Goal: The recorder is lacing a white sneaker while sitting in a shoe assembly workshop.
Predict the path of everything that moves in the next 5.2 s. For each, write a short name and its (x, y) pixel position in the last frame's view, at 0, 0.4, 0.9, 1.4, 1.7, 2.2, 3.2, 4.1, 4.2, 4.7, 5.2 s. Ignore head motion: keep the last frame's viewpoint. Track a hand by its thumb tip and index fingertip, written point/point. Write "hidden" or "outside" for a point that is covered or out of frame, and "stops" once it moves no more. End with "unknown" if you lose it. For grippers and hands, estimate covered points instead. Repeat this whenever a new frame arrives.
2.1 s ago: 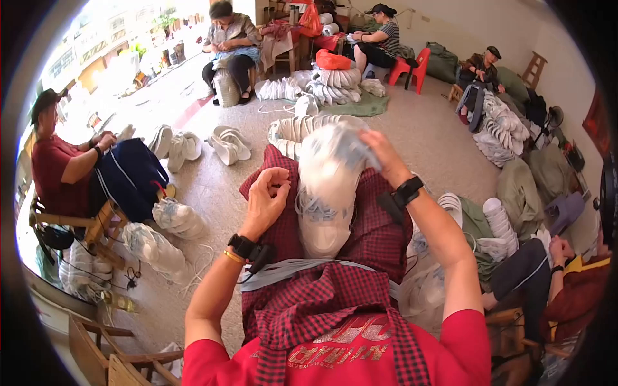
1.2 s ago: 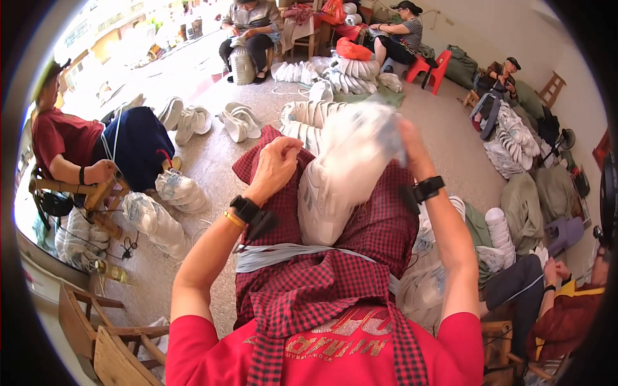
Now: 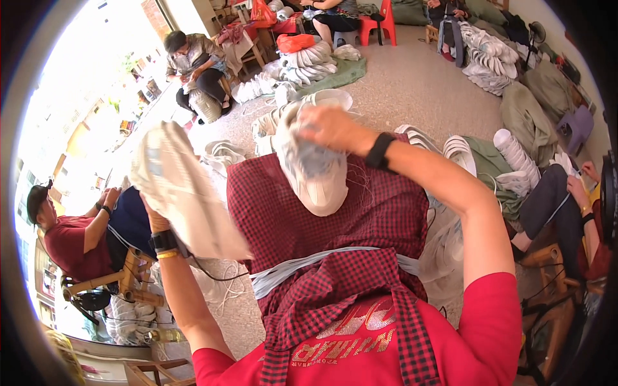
white sneaker upper with blue stripes: (185, 193) (266, 186) (310, 192) (320, 184) (326, 195) (311, 183) stops
white sneaker upper with finished laces: (314, 162) (332, 211) hidden hidden hidden hidden hidden hidden hidden hidden hidden
left hand: (152, 182)/(170, 164) (221, 168)/(226, 149) (296, 152)/(299, 144) (315, 146)/(305, 137) (319, 138)/(307, 132) (287, 300)/(291, 300) (383, 212)/(386, 214) (274, 278)/(278, 275) (272, 274)/(276, 271) (269, 288)/(274, 285) (255, 186)/(252, 178)
right hand: (298, 137)/(297, 126) (299, 179)/(291, 166) (311, 152)/(312, 141) (332, 141)/(328, 134) (354, 109)/(348, 108) (507, 213)/(507, 209) (506, 339)/(509, 339) (425, 234)/(426, 232) (420, 230)/(421, 228) (412, 260)/(413, 258) (414, 270)/(415, 269)

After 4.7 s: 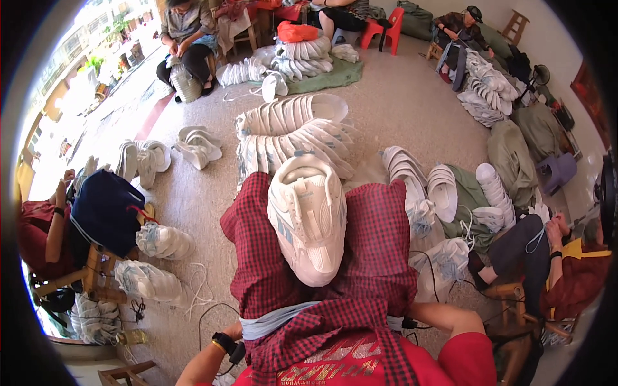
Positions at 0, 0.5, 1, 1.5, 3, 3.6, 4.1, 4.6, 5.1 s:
white sneaker upper with blue stripes: (307, 219) (307, 219) (315, 224) (312, 224) (302, 232) (304, 235) (307, 239) (308, 239) (310, 256)
left hand: (244, 303)/(249, 299) (244, 208)/(239, 195) (305, 194)/(296, 172) (287, 200)/(282, 181) (293, 193)/(280, 177) (301, 181)/(279, 186) (299, 181)/(290, 177) (300, 177)/(287, 174) (263, 237)/(260, 230)
right hand: (386, 283)/(387, 281) (387, 293)/(388, 292) (388, 284)/(388, 282) (354, 182)/(348, 166) (304, 177)/(308, 171) (304, 178)/(313, 174) (311, 184)/(309, 172) (307, 184)/(306, 172) (363, 248)/(360, 245)

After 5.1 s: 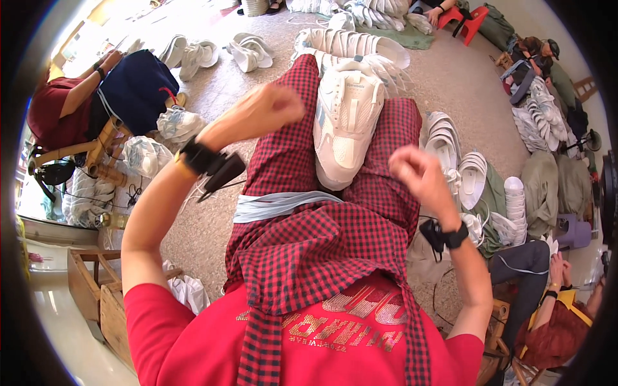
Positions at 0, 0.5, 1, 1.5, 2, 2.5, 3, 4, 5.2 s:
light blue shoelace: hidden (322, 196) (332, 195) (377, 99) (372, 200) (383, 154) (384, 164) (359, 166) (370, 133)
left hand: (300, 115)/(298, 112) (302, 190)/(302, 186) (325, 187)/(322, 188) (109, 114)/(137, 149) (372, 163)/(364, 161) (359, 92)/(355, 75) (353, 87)/(345, 75) (350, 168)/(347, 177) (336, 126)/(330, 125)
right hand: (395, 165)/(392, 162) (344, 196)/(343, 195) (343, 202)/(337, 212) (532, 154)/(526, 160) (374, 153)/(352, 147) (376, 90)/(378, 84) (357, 80)/(367, 79) (376, 167)/(372, 159) (364, 129)/(367, 126)

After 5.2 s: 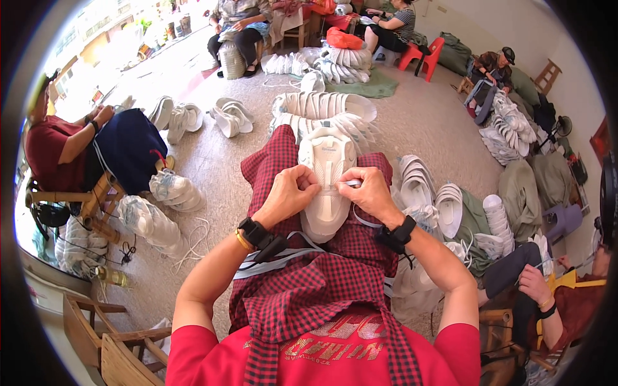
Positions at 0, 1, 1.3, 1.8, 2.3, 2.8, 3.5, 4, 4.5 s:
light blue shoelace: (346, 189) (344, 186) (331, 187) (303, 182) (254, 179) (334, 186) (356, 207) (367, 238) (386, 292)
left hand: (316, 187)/(311, 186) (318, 188)/(313, 187) (320, 189)/(316, 184) (235, 176)/(231, 177) unknown
right hand: (340, 187)/(342, 183) (334, 185)/(340, 181) (332, 183)/(337, 183) (339, 192)/(339, 184) (359, 192)/(361, 187) (374, 188)/(380, 188) (562, 215)/(561, 207) unknown

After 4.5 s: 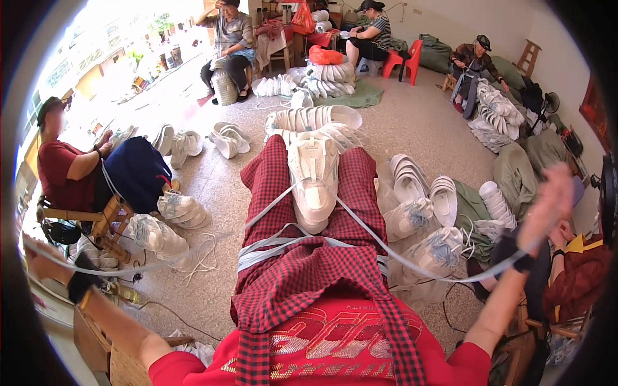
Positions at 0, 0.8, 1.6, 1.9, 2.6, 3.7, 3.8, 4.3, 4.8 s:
light blue shoelace: (314, 188) (314, 187) (312, 190) (312, 190) (316, 201) (314, 190) stops
right hand: (553, 182)/(554, 165) (332, 185)/(336, 183) (325, 184)/(325, 178) (325, 188)/(327, 182) (332, 182)/(323, 173) (331, 191)/(328, 181) (330, 188)/(327, 176) (328, 188)/(325, 175) (333, 180)/(325, 183)

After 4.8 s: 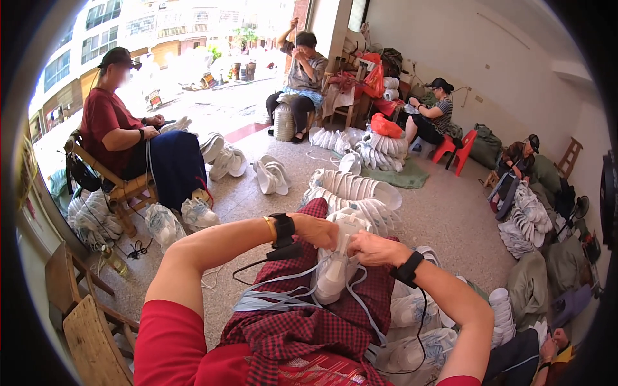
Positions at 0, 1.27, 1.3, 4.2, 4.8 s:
light blue shoelace: (338, 262) (335, 266) (333, 262) (339, 227) (336, 236)
left hand: (325, 249)/(327, 251) (341, 217)/(337, 217) (343, 203)/(342, 205) (331, 42)/(331, 24) (324, 253)/(319, 252)
right hand: (358, 256)/(350, 256) (347, 242)/(350, 243) (346, 242)/(350, 243) (347, 203)/(345, 211) (342, 204)/(337, 213)

